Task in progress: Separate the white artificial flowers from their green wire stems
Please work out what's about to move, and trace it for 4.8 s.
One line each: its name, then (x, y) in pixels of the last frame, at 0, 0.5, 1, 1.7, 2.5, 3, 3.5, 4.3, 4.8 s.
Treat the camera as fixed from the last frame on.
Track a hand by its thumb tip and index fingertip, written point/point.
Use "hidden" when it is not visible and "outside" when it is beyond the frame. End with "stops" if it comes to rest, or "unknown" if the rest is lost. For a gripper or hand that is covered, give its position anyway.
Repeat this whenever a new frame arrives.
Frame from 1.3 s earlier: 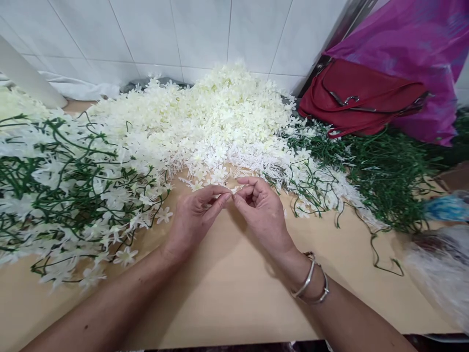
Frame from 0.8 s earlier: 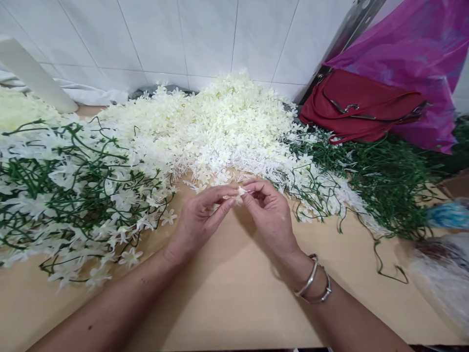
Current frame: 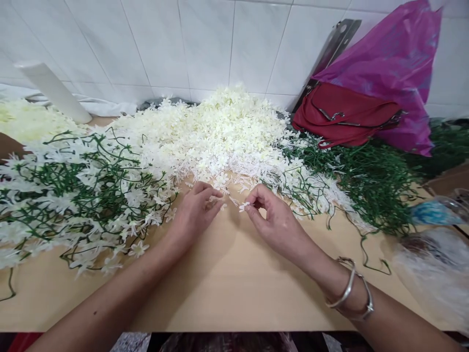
small white artificial flower: (243, 206) (232, 228) (237, 227) (242, 216) (244, 218) (241, 225) (244, 214) (250, 209) (252, 208)
green wire stem: hidden hidden hidden hidden hidden (262, 193) (235, 201) (220, 196) (222, 205)
left hand: (220, 199)/(221, 196) (222, 202)/(224, 196) (251, 178)/(252, 173) (231, 178)/(233, 173) (241, 188)/(246, 181) (262, 182)/(260, 183) (231, 184)/(227, 184) (245, 201)/(239, 201) (250, 204)/(244, 207)
right hand: (247, 206)/(250, 207) (240, 225)/(238, 234) (245, 225)/(242, 233) (247, 214)/(246, 220) (250, 215)/(250, 219) (246, 225)/(244, 232) (249, 214)/(248, 217) (251, 207)/(253, 209) (252, 207)/(254, 209)

